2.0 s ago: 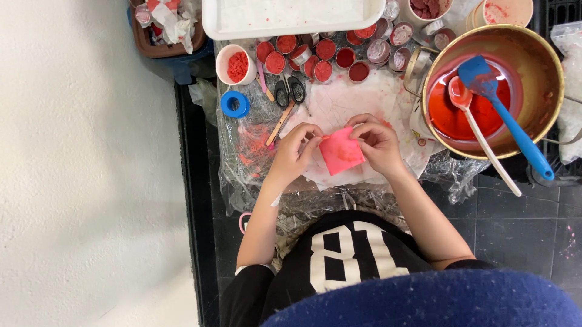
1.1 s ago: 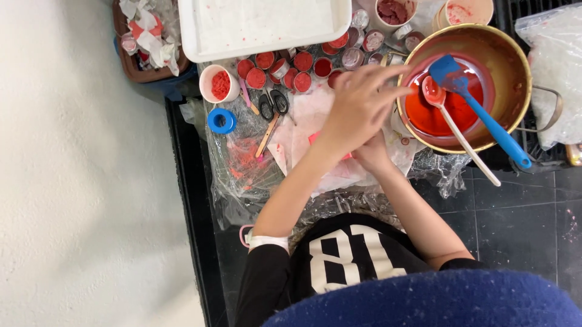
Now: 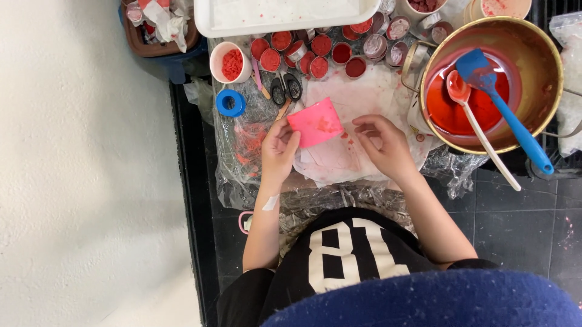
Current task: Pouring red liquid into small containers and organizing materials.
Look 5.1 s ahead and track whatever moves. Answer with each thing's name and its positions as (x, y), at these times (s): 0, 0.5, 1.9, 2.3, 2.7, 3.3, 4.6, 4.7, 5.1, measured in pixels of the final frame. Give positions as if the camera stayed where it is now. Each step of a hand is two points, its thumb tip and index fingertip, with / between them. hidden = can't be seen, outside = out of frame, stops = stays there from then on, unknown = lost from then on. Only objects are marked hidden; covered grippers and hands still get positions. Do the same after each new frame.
pink plastic scraper card: (315, 124) (321, 132) (324, 154) (275, 149) (219, 147) stops
left hand: (300, 134)/(296, 117) (316, 147)/(308, 126) (322, 169)/(311, 134) (268, 155)/(261, 131) (210, 157)/(201, 139) (200, 161)/(194, 143) stops
right hand: (358, 136)/(357, 123) (343, 145)/(340, 130) (470, 118)/(472, 116) (473, 100)/(475, 90) (352, 113)/(351, 107) (236, 158)/(236, 149) (247, 172)/(245, 167) (248, 172)/(246, 167) (271, 156)/(269, 149)

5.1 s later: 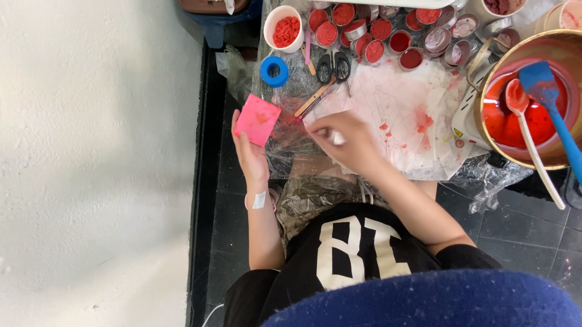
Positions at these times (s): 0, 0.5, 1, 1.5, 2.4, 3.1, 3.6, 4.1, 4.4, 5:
pink plastic scraper card: (257, 120) (254, 119) (255, 119) (248, 119) (250, 120) (250, 121) (258, 122) (346, 120) (360, 123) (380, 130)
left hand: (240, 130)/(236, 111) (233, 130)/(233, 109) (237, 129)/(236, 110) (230, 132)/(231, 112) (230, 133)/(232, 111) (230, 134)/(232, 112) (243, 131)/(235, 111) (324, 121)/(324, 96) (340, 124)/(348, 107) (363, 130)/(372, 116)
right hand: (316, 136)/(316, 129) (542, 100)/(545, 86) (352, 117)/(351, 114) (266, 136)/(272, 133) (267, 134)/(267, 127) (277, 135)/(277, 127) (423, 117)/(429, 115) (571, 141)/(568, 128) outside (468, 169)/(494, 174)

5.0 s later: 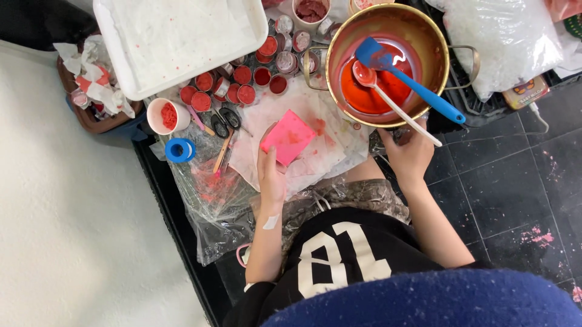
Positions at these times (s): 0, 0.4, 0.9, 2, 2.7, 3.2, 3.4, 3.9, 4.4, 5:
pink plastic scraper card: (288, 138) (291, 137) (289, 139) (280, 141) (274, 143) (271, 146) (263, 148) (230, 171) stops
white long-handled spoon: (396, 107) (396, 107) (396, 107) (431, 110) (445, 111) (422, 112) (432, 112) (295, 143) (241, 124) (229, 110)
left hand: (272, 147)/(276, 130) (275, 146)/(277, 126) (275, 146)/(275, 127) (266, 149)/(265, 129) (260, 151)/(259, 132) (256, 155)/(256, 137) (248, 159)/(249, 142) (217, 183)/(216, 168) stops
right hand: (380, 128)/(404, 119) (405, 124)/(396, 130) (399, 129)/(391, 134) (454, 148)/(453, 146) (492, 146)/(485, 138) (466, 149)/(465, 144) (484, 144)/(476, 136) (343, 157)/(340, 153) (276, 134)/(272, 130) (261, 126)/(257, 115)

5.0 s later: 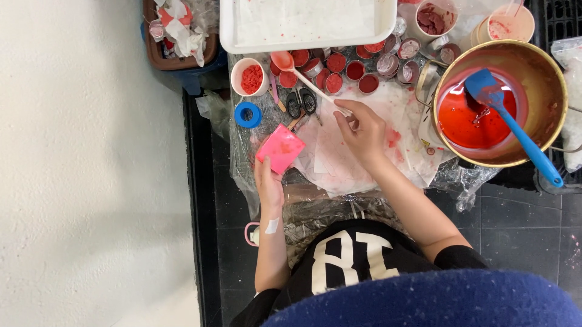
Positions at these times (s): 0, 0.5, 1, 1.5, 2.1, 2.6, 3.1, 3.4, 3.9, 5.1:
pink plastic scraper card: (280, 149) (282, 147) (312, 146) (328, 149) (271, 151) (254, 152) (337, 129) (399, 121) (457, 125) (469, 135)
thin metal spatula: (288, 135) (288, 135) (288, 135) (288, 135) hidden hidden (375, 158) (429, 151) (484, 149) (517, 143)
left hand: (266, 157)/(266, 140) (267, 155)/(268, 139) (285, 151)/(299, 137) (321, 157)/(322, 144) (247, 161)/(270, 143) (232, 164)/(251, 142) (309, 138)/(326, 127) (376, 128)/(391, 118) (434, 131)/(449, 124) (445, 138)/(460, 132)
right hand: (338, 112)/(340, 101) (337, 124)/(341, 111) (344, 145)/(337, 139) (351, 148)/(350, 137) (297, 138)/(297, 135) (295, 142)/(291, 131) (381, 165)/(396, 166) (438, 169)/(446, 163) (506, 163)/(509, 154) (529, 158)/(531, 146)

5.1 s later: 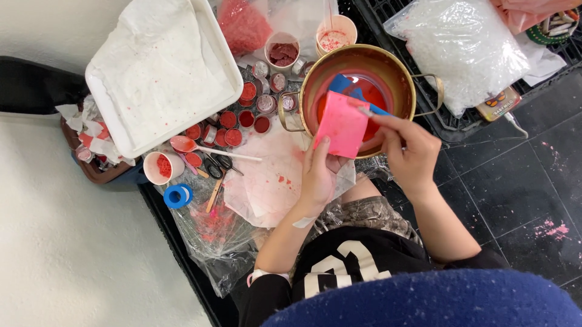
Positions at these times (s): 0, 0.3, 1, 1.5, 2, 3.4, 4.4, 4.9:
pink plastic scraper card: (342, 124) (340, 123) (344, 114) (338, 105) (343, 108) (341, 131) (330, 132) (333, 135)
thin metal spatula: (373, 116) (373, 113) (376, 129) (372, 139) (392, 131) (388, 107) (361, 115) (358, 114)
left hand: (323, 139)/(337, 124) (321, 136)/(336, 121) (331, 132)/(343, 105) (365, 138)/(348, 108) (327, 122)/(338, 97) (335, 149)/(339, 122) (324, 141)/(332, 129) (328, 144)/(333, 127)
right hand: (386, 125)/(379, 117) (391, 126)/(384, 116) (389, 140)/(387, 132) (390, 150)/(387, 145) (397, 146)/(395, 132) (387, 116)/(395, 111) (362, 123)/(356, 117) (357, 125)/(358, 116)

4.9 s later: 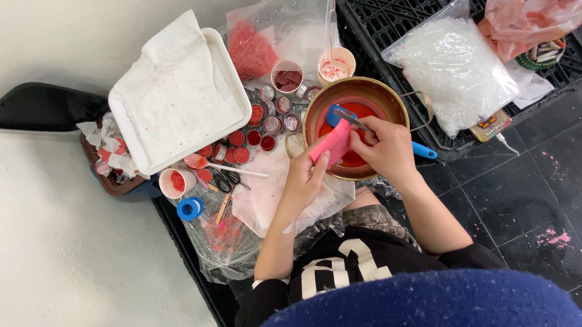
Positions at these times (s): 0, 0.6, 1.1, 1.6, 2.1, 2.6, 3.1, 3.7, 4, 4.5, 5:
pink plastic scraper card: (331, 144) (326, 142) (329, 142) (329, 143) (323, 140) (321, 138) (325, 141) (318, 137) (326, 136) (327, 135) (331, 134)
thin metal spatula: (355, 123) (362, 115) (355, 120) (363, 112) (351, 127) (353, 121) (352, 125) (351, 131) (345, 130) (338, 145) (339, 144)
left hand: (327, 153)/(331, 136) (316, 149)/(328, 142) (324, 152)/(329, 136) (324, 153)/(324, 134) (316, 149)/(320, 133) (314, 148)/(319, 133) (319, 147)/(329, 140) (310, 146)/(319, 134) (309, 146)/(325, 137) (309, 145)/(326, 137) (304, 140)/(327, 132)
right hand: (354, 134)/(355, 125) (361, 126)/(360, 124) (353, 132)/(354, 124) (363, 119)/(365, 115) (352, 136)/(352, 123) (350, 130)/(351, 123) (351, 133)/(354, 126) (362, 137)/(358, 129) (356, 136)/(355, 132) (352, 148)/(351, 145) (350, 148)/(350, 147)

